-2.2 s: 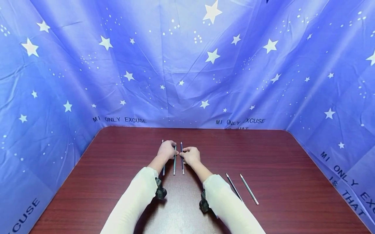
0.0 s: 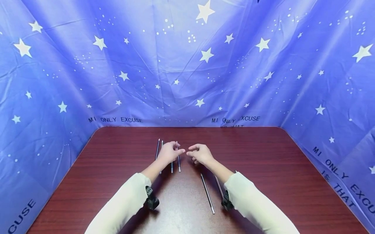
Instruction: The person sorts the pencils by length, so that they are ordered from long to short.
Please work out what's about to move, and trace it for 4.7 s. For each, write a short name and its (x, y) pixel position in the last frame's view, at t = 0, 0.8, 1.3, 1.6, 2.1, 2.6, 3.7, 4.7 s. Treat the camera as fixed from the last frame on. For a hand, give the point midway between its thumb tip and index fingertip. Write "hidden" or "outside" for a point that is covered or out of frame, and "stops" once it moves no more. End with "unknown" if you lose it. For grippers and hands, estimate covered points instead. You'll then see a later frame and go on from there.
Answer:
black striped pencil: (207, 193) (207, 193) (207, 193) (208, 193) (207, 193) (200, 191) (198, 188) (197, 184)
dark blue pencil: (228, 181) (228, 181) (228, 181) (235, 187) (236, 185) (235, 186) (235, 183) (222, 179)
left hand: (184, 149) (200, 169) (206, 183) (207, 184) (208, 183) (205, 181) (203, 179) (200, 171)
right hand: (191, 152) (210, 162) (224, 169) (227, 174) (227, 177) (228, 178) (227, 176) (218, 170)

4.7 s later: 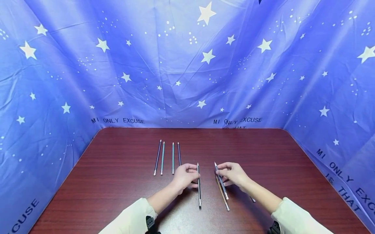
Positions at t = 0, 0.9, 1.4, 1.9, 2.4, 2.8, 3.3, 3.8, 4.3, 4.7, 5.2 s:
black striped pencil: (199, 185) (197, 185) (197, 183) (196, 182) (196, 181) (195, 178) (192, 166) (189, 158) (190, 154) (190, 157) (190, 158)
dark blue pencil: (221, 181) (213, 181) stops
left hand: (201, 173) (199, 172) (199, 171) (198, 170) (198, 169) (197, 166) (194, 155) (190, 148) (192, 146) (192, 148) (192, 150)
right hand: (219, 172) (212, 172) stops

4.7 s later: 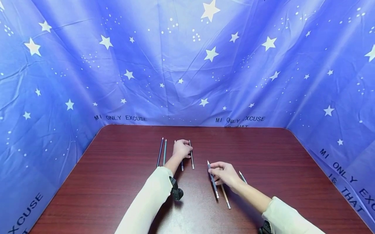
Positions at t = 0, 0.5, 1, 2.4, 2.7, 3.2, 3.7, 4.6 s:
dark blue pencil: (213, 179) (214, 178) (213, 174) (205, 158) (204, 156) (202, 156) stops
right hand: (212, 170) (213, 169) (213, 165) (206, 150) (205, 148) (203, 148) (201, 148) (200, 149)

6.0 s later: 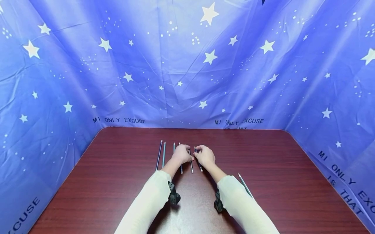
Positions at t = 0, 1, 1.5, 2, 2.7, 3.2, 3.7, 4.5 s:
left hand: (195, 154) (195, 154) (198, 155) (204, 162) (217, 182) (222, 188) (224, 187) (221, 185)
right hand: (197, 151) (199, 151) (207, 154) (218, 156) (232, 165) (241, 174) (243, 179) (243, 181)

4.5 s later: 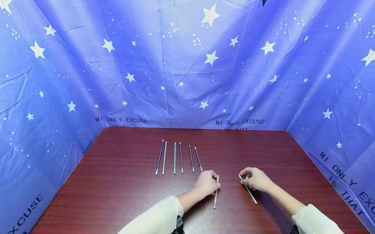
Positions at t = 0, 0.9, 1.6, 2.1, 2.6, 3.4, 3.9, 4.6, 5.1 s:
yellow pencil: (216, 191) (216, 191) (214, 188) (212, 186) (213, 184) (214, 183) (212, 177) (211, 166) (209, 161)
light teal pencil: (248, 189) (248, 189) (246, 185) (238, 183) (233, 181) (230, 181) stops
left hand: (221, 185) (222, 184) (217, 179) (215, 176) (215, 174) (216, 173) (214, 168) (212, 158) (210, 152)
right hand: (243, 181) (244, 183) (242, 178) (237, 175) (232, 172) (229, 172) stops

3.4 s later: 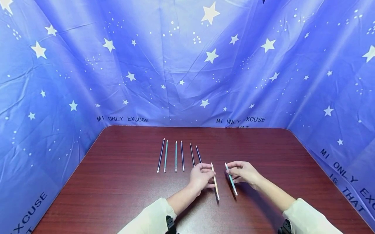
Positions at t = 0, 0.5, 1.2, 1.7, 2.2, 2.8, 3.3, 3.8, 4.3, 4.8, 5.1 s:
yellow pencil: (215, 181) (213, 175) (211, 165) (210, 159) (208, 156) (208, 155) (207, 155) (209, 157) stops
light teal pencil: (231, 179) (232, 178) (232, 178) (231, 177) (230, 178) (228, 178) (229, 178) (228, 177) (229, 176) (228, 170) (227, 166)
left hand: (217, 171) (215, 166) (213, 156) (211, 151) (209, 149) (210, 148) (209, 148) (211, 148) (211, 149) (213, 153) (213, 153)
right hand: (230, 170) (231, 169) (231, 169) (230, 168) (229, 169) (227, 170) (228, 170) (228, 169) (228, 168) (228, 162) (227, 159)

